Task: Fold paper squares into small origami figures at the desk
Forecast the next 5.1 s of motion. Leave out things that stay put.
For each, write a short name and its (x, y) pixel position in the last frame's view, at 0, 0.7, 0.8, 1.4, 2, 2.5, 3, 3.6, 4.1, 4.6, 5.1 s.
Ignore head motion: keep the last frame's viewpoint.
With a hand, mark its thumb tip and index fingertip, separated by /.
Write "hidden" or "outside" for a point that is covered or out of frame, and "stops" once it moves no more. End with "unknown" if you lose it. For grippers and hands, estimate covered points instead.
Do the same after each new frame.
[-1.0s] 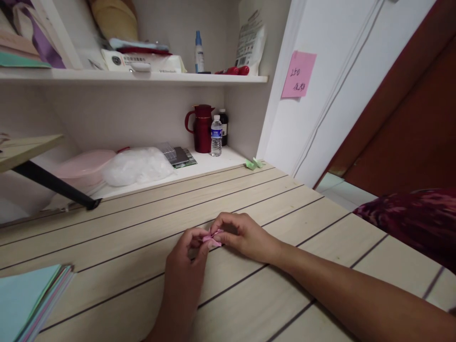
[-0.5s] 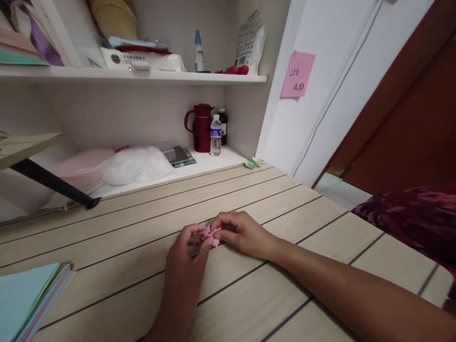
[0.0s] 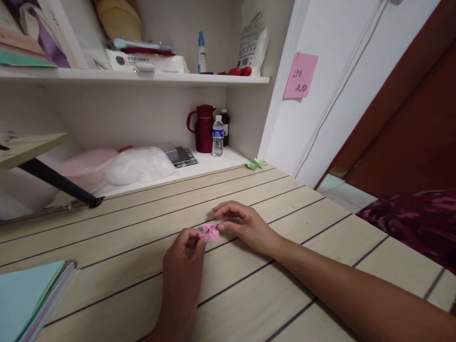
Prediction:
pink folded origami paper: (210, 232) (210, 228) (209, 228) (211, 229) (212, 227) (208, 231) (210, 231) (211, 230) (209, 232) (205, 239) (221, 217)
left hand: (207, 235)/(206, 240) (205, 231)/(202, 235) (205, 231)/(201, 236) (206, 233)/(202, 238) (207, 232)/(201, 237) (207, 236)/(206, 235) (208, 233)/(209, 235) (208, 231)/(210, 235) (200, 227)/(206, 244) (201, 227)/(209, 253) (202, 229)/(199, 220)
right hand: (219, 229)/(216, 220) (220, 218)/(222, 220) (220, 219)/(221, 219) (215, 234)/(222, 220) (218, 229)/(220, 208) (215, 235)/(215, 210) (212, 239)/(217, 232) (222, 213)/(217, 234) (217, 221)/(217, 222) (215, 238)/(214, 240) (223, 215)/(231, 217)

